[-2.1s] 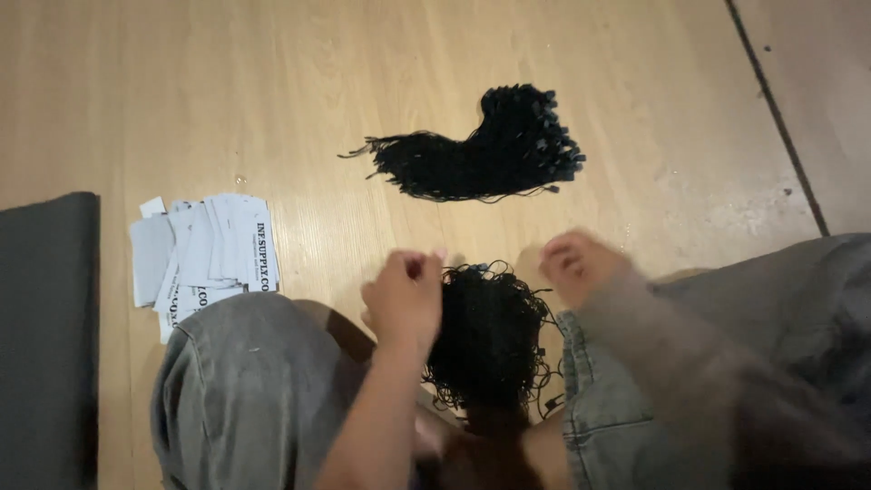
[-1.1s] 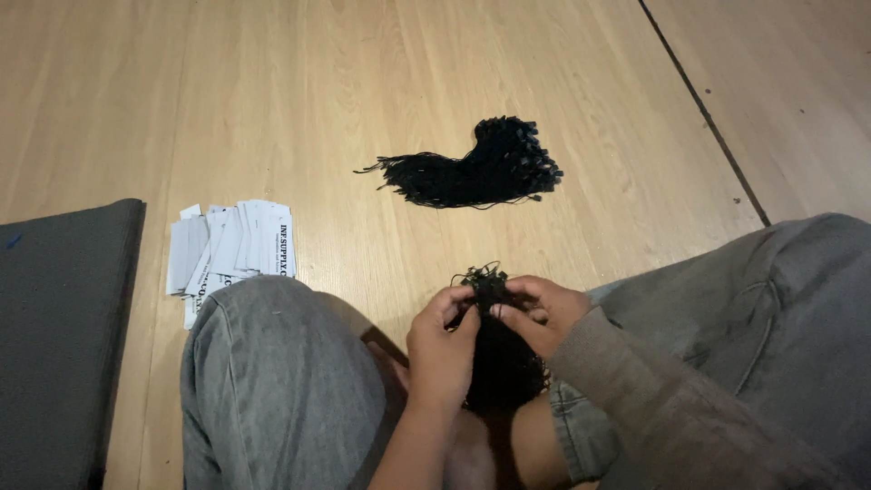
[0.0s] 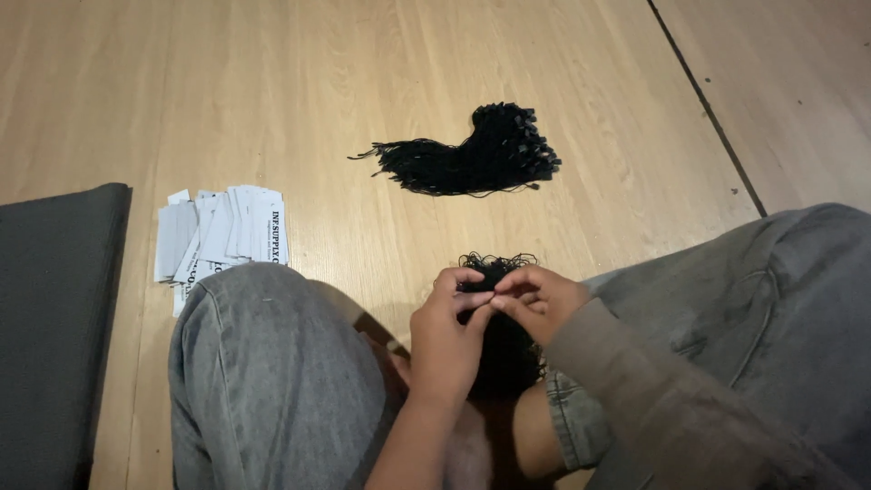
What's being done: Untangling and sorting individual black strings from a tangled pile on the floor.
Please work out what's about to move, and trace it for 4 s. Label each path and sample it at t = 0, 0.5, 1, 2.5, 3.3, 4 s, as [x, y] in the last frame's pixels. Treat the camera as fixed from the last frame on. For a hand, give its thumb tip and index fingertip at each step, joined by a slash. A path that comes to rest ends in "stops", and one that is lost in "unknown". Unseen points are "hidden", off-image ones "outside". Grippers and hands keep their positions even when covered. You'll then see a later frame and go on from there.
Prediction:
single black string: [491, 295] [495, 291] [477, 284] [492, 265] [496, 281] [477, 260]
left hand: [495, 303]/[483, 281] [492, 295]/[496, 284] [434, 292]/[438, 285] [408, 285]/[421, 294] [509, 301]/[509, 308] [395, 269]/[407, 272]
right hand: [498, 296]/[499, 284] [496, 299]/[504, 281] [509, 286]/[516, 277] [573, 251]/[572, 240] [510, 281]/[515, 263] [556, 252]/[564, 242]

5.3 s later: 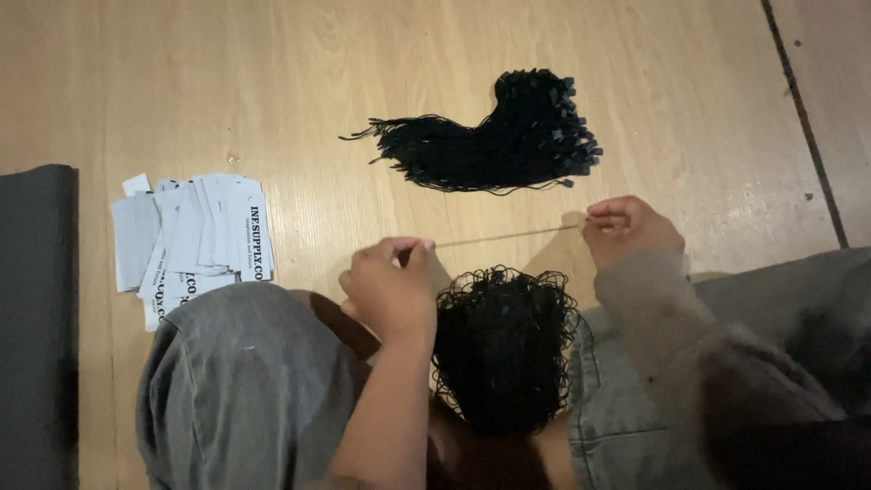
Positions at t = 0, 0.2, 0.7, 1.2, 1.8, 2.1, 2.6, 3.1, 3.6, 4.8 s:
tangled pile of black strings: [502, 350] [502, 350] [502, 350] [502, 350] [523, 366] [524, 368] [519, 366] [519, 369] [522, 370] [505, 351]
single black string: [508, 235] [507, 203] [502, 181] hidden hidden hidden hidden hidden hidden hidden
left hand: [426, 249]/[419, 253] [426, 212]/[413, 218] [420, 177]/[370, 203] [475, 278]/[456, 272] [495, 331]/[498, 324] [498, 358]/[484, 323] [541, 371]/[538, 353] [529, 369]/[537, 356] [533, 372]/[543, 348] [496, 400]/[509, 338]
right hand: [589, 228]/[594, 215] [588, 199]/[591, 190] [580, 188]/[582, 189] [572, 278]/[581, 263] [565, 317]/[556, 286] [569, 327]/[550, 314] [539, 353]/[544, 319] [537, 350]/[530, 332] [547, 341]/[536, 323] [530, 368]/[516, 341]

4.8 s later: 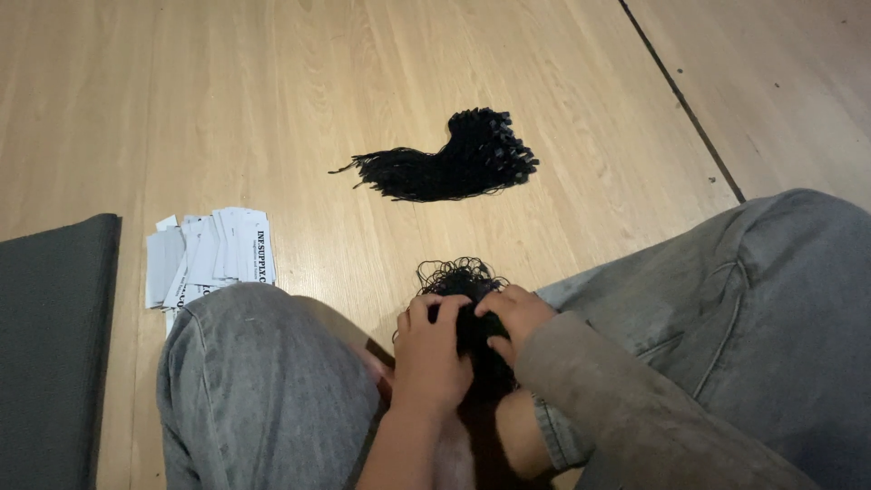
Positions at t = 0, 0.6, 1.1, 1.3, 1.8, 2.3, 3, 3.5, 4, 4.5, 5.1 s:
tangled pile of black strings: [474, 329] [471, 312] stops
single black string: hidden [500, 267] [475, 301] [477, 298] [504, 274] [497, 283] [482, 265] [478, 262] [476, 248] [462, 209] [454, 183]
left hand: [461, 357]/[466, 302] [419, 293]/[427, 299] [498, 333]/[476, 266] [492, 317]/[486, 300] [430, 320]/[418, 284] [476, 300]/[491, 325] [392, 293]/[418, 308] [394, 283]/[402, 299] [404, 267]/[395, 282] [394, 227]/[391, 234] [390, 191]/[386, 214]
right hand: [495, 339]/[480, 316] [527, 266]/[519, 252] [479, 311]/[482, 305] [481, 302]/[484, 294] [515, 263]/[516, 252] [511, 269]/[510, 257] [557, 228]/[558, 226] [554, 240]/[553, 228] [544, 232]/[550, 223] [527, 197]/[526, 193] [512, 168]/[521, 174]

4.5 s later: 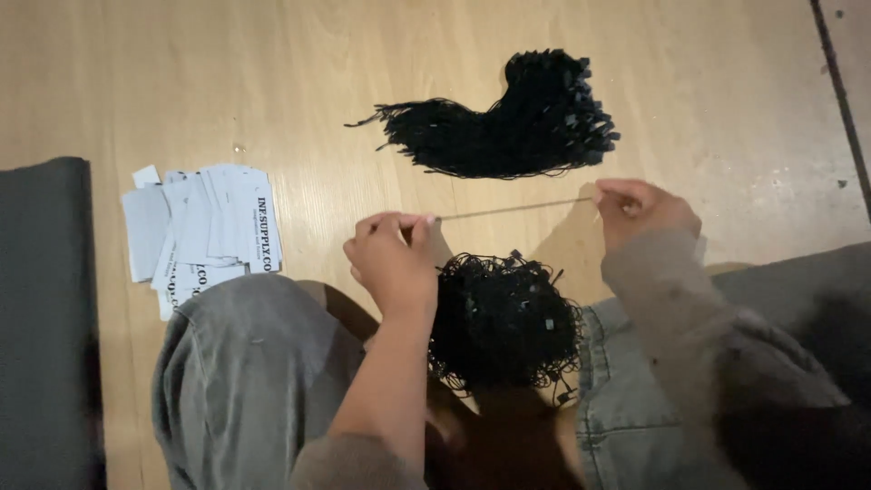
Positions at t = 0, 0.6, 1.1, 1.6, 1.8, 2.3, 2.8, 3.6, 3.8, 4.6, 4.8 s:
tangled pile of black strings: [501, 324] [501, 324] [501, 324] [526, 340] [527, 344] [508, 333] [505, 327] [502, 335] [503, 335] [511, 350] [507, 348]
single black string: [516, 208] [509, 172] hidden hidden hidden hidden hidden hidden hidden hidden hidden
left hand: [425, 222]/[421, 230] [423, 173]/[416, 205] [428, 239]/[435, 238] [522, 340]/[507, 338] [493, 334]/[492, 346] [465, 345]/[434, 309] [505, 363]/[502, 344] [457, 358]/[455, 345] [463, 355]/[454, 343] [485, 366]/[488, 335] [483, 362]/[466, 336]
right hand: [605, 204]/[602, 194] [588, 157]/[601, 168] [574, 286]/[576, 254] [567, 302]/[564, 294] [599, 296]/[596, 292] [588, 308]/[589, 281] [546, 337]/[536, 330] [572, 328]/[549, 313] stops

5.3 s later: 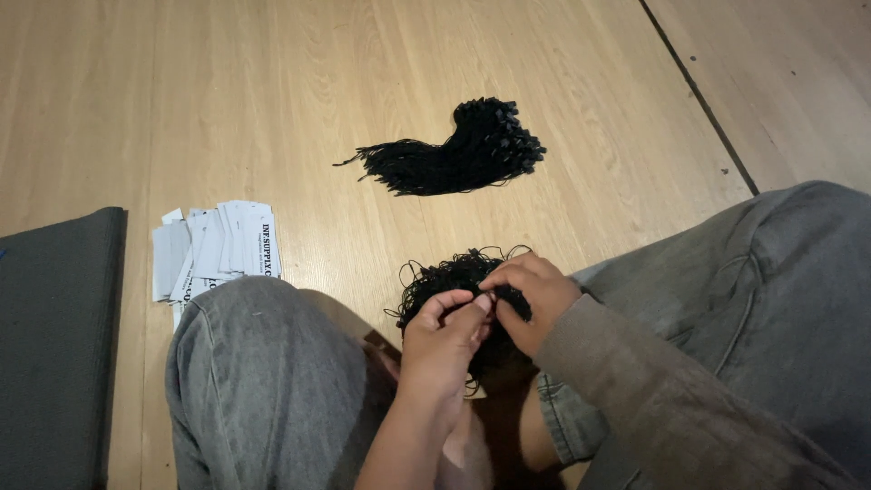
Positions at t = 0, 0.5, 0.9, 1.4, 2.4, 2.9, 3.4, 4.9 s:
left hand: [486, 298]/[473, 293] [474, 302]/[454, 294] [468, 303]/[450, 299] [453, 304]/[451, 292] [454, 304]/[453, 287] [496, 329]/[487, 271] [489, 313]/[485, 300] [477, 299]/[489, 323]
right hand: [500, 299]/[484, 289] [477, 308]/[480, 294] [479, 306]/[478, 302] [494, 319]/[486, 309] [510, 286]/[494, 268] [493, 315]/[477, 267] [490, 301]/[488, 265] [489, 298]/[481, 293]

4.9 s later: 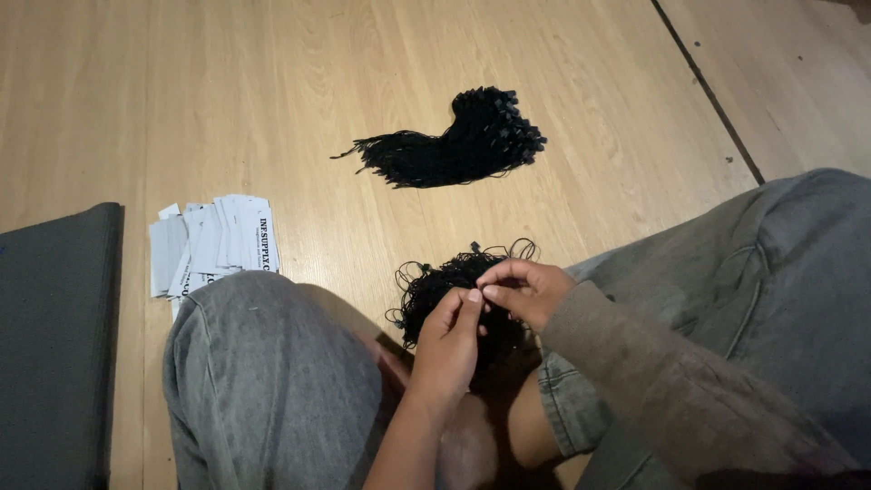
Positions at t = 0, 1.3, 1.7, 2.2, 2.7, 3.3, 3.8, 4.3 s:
single black string: [479, 289] [512, 261] [476, 284] [500, 251] [490, 254] [471, 240] [462, 198] [455, 168]
left hand: [475, 292]/[487, 316] [441, 301]/[449, 316] [504, 313]/[490, 266] [431, 284]/[459, 288] [411, 285]/[417, 284] [392, 258]/[394, 257] [398, 213]/[391, 221] [392, 177]/[381, 192]
right hand: [488, 291]/[480, 286] [580, 217]/[580, 215] [482, 294]/[480, 284] [554, 226]/[554, 226] [566, 224]/[564, 219] [538, 225]/[545, 220] [533, 189]/[533, 182] [520, 155]/[530, 148]

